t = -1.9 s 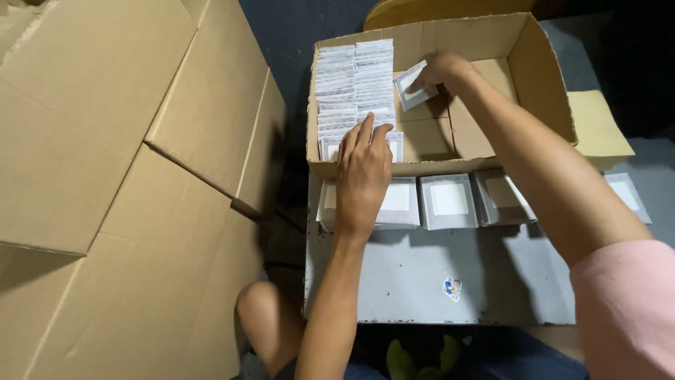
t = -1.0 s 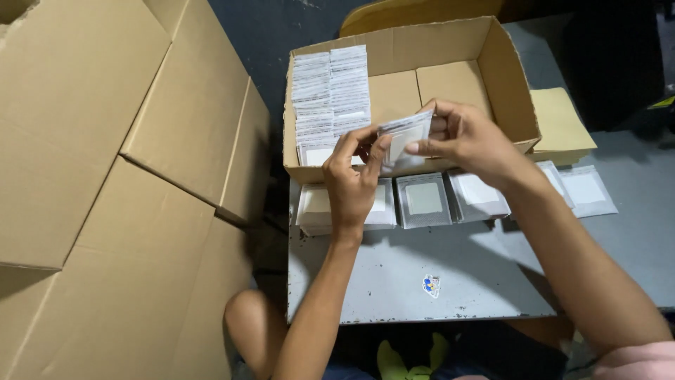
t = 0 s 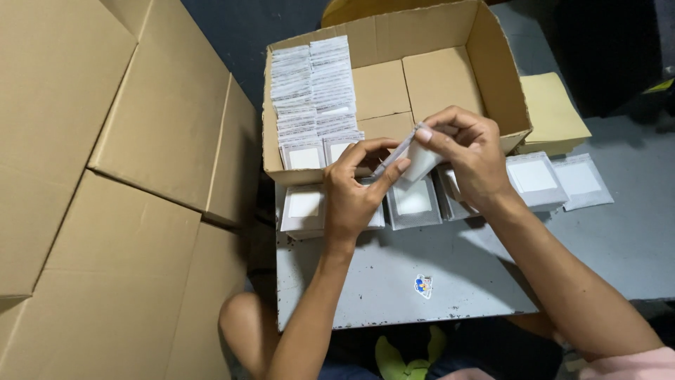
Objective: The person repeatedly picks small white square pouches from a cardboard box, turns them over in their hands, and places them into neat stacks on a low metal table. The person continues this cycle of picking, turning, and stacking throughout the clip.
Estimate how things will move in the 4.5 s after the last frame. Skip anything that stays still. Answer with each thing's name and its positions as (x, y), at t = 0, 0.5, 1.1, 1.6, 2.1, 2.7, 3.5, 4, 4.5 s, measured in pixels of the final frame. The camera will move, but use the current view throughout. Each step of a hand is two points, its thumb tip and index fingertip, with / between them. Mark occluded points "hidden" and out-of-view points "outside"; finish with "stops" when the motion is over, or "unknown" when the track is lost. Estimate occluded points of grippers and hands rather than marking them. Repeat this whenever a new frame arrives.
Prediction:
small white square pouch: (413, 158) (416, 159) (412, 158) (419, 141) (386, 138) (377, 135) (368, 130) (372, 132) (374, 135)
left hand: (409, 161)/(396, 144) (403, 158)/(396, 153) (397, 154)/(390, 153) (402, 156)/(387, 143) (369, 144)/(361, 132) (391, 153)/(364, 131) (361, 139)/(358, 137) (365, 143)/(359, 135) (380, 148)/(369, 143)
right hand: (418, 131)/(420, 126) (425, 120)/(422, 111) (413, 139)/(415, 124) (415, 130)/(428, 107) (394, 159)/(403, 120) (406, 138)/(406, 121) (394, 156)/(396, 128) (403, 146)/(402, 149) (406, 139)/(407, 141)

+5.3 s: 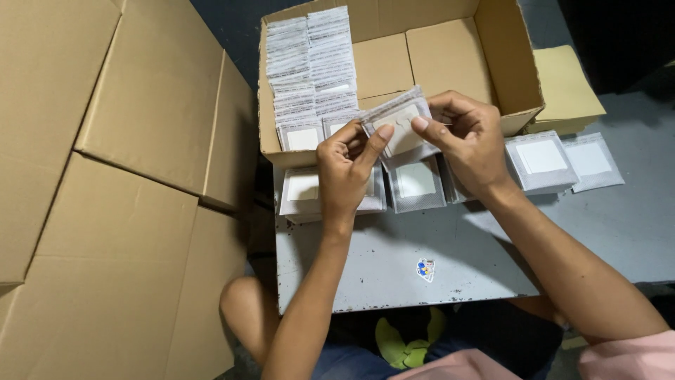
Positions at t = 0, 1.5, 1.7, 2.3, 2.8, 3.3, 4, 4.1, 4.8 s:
small white square pouch: (402, 127) (400, 172) (416, 164) (385, 144) (395, 129) (418, 112) (402, 105) (408, 110) (414, 116)
left hand: (393, 127)/(390, 127) (393, 125)/(405, 126) (383, 134)/(384, 122) (367, 122)/(368, 123) (384, 125)/(372, 107) (407, 145)/(397, 125) (377, 123)/(377, 116) (374, 122)/(382, 121) (413, 146)/(399, 137)
right hand: (411, 115)/(413, 112) (405, 146)/(400, 142) (410, 134)/(409, 131) (415, 124)/(417, 121) (407, 128)/(414, 125) (438, 98)/(440, 104) (431, 101)/(417, 102) (418, 110)/(415, 109) (426, 106)/(428, 108)

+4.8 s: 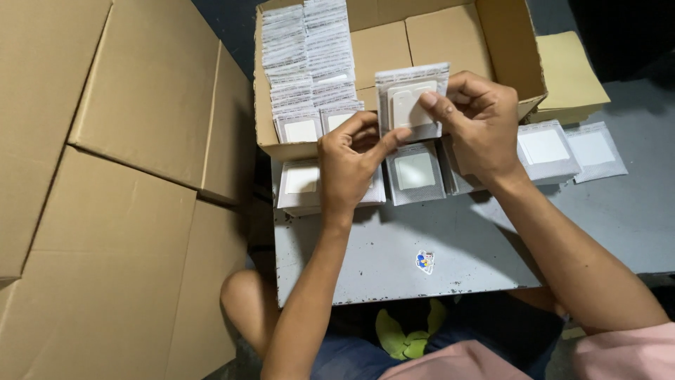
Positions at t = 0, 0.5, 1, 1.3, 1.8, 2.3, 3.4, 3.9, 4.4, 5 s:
small white square pouch: (411, 103) (407, 85) (394, 98) (402, 97) (397, 76) (401, 78) (663, 111) (570, 143) (547, 144) (544, 147)
left hand: (410, 134)/(396, 126) (386, 121)/(380, 110) (395, 124)/(373, 102) (403, 133)/(389, 114) (385, 123)/(370, 99) (370, 116)/(369, 96) (426, 164)/(428, 139) (431, 169)/(436, 142) (432, 168)/(433, 142) (436, 190)/(439, 153)
right hand: (424, 93)/(426, 96) (417, 104)/(421, 88) (406, 107)/(408, 89) (420, 97)/(424, 96) (411, 107)/(418, 86) (423, 94)/(424, 93) outside (600, 149)/(609, 130) (577, 147)/(584, 134) (547, 165)/(553, 153)

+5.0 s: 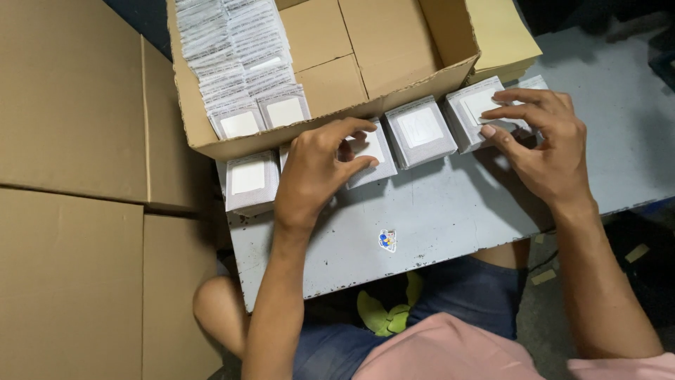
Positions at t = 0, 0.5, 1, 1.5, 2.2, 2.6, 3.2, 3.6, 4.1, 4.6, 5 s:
small white square pouch: (285, 110) (285, 110) (285, 110) (285, 110) (283, 110) (274, 75) (334, 85) (337, 78) (340, 73) (343, 93) (354, 98)
left hand: (379, 170)/(375, 131) (374, 166)/(372, 132) (374, 164)/(370, 133) (251, 105)/(259, 91) (245, 114)/(246, 99) (235, 99)/(198, 64) (300, 109)/(271, 70) (327, 116)/(298, 87) (326, 114)/(303, 82) (301, 100)/(313, 111) (312, 96)/(323, 115)
right hand: (484, 128)/(489, 115) (485, 128)/(489, 115) (481, 129)/(487, 116) (391, 105)/(394, 89) (289, 102)/(293, 92) (281, 62)/(289, 55) (335, 107)/(335, 92) (344, 105)/(341, 70) (347, 104)/(350, 58) (360, 82)/(363, 101) (363, 83)/(369, 100)

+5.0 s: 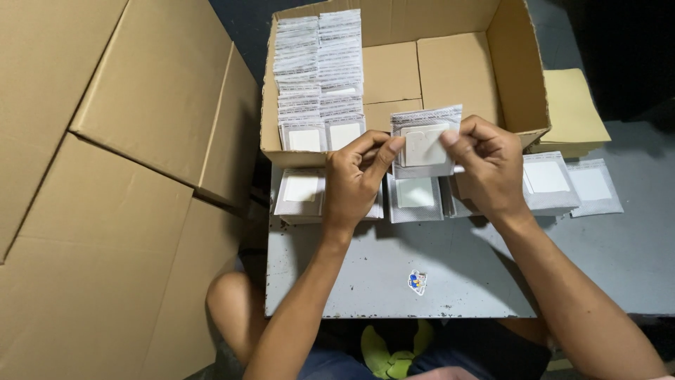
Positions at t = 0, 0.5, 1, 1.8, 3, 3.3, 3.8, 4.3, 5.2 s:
small white square pouch: (425, 142) (423, 161) (419, 167) (422, 169) (427, 158) (413, 159) (427, 171) (434, 182) (429, 166)
left hand: (401, 136)/(404, 154) (407, 148)/(404, 145) (394, 140)/(406, 148) (405, 142)/(407, 142) (382, 148)/(393, 118) (398, 150)/(373, 101) (421, 176)/(409, 117) (425, 188)/(424, 128) (422, 169)/(410, 117)
right hand: (442, 133)/(444, 148) (422, 152)/(431, 151) (438, 131)/(427, 146) (417, 150)/(422, 145) (423, 168)/(434, 149) (451, 131)/(445, 102) (422, 151)/(442, 102) (423, 152)/(438, 113) (431, 147)/(446, 107)

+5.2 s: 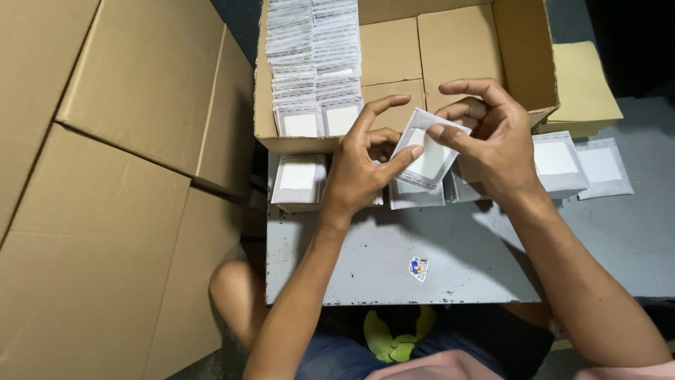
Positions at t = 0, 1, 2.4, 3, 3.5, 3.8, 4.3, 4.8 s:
small white square pouch: (428, 149) (401, 144) (417, 111) (411, 115) (413, 104) (417, 104) (420, 110) (417, 151)
left hand: (421, 152)/(407, 97) (407, 136)/(374, 82) (404, 141)/(365, 85) (409, 141)/(390, 106) (410, 143)/(382, 95) (411, 148)/(379, 100) (411, 142)/(393, 110) (414, 135)/(408, 143)
right hand: (430, 129)/(446, 85) (430, 135)/(435, 100) (432, 123)/(463, 110) (430, 126)/(463, 113) (425, 130)/(457, 117) (439, 121)/(469, 111) (437, 118)/(468, 110) (426, 130)/(451, 98)

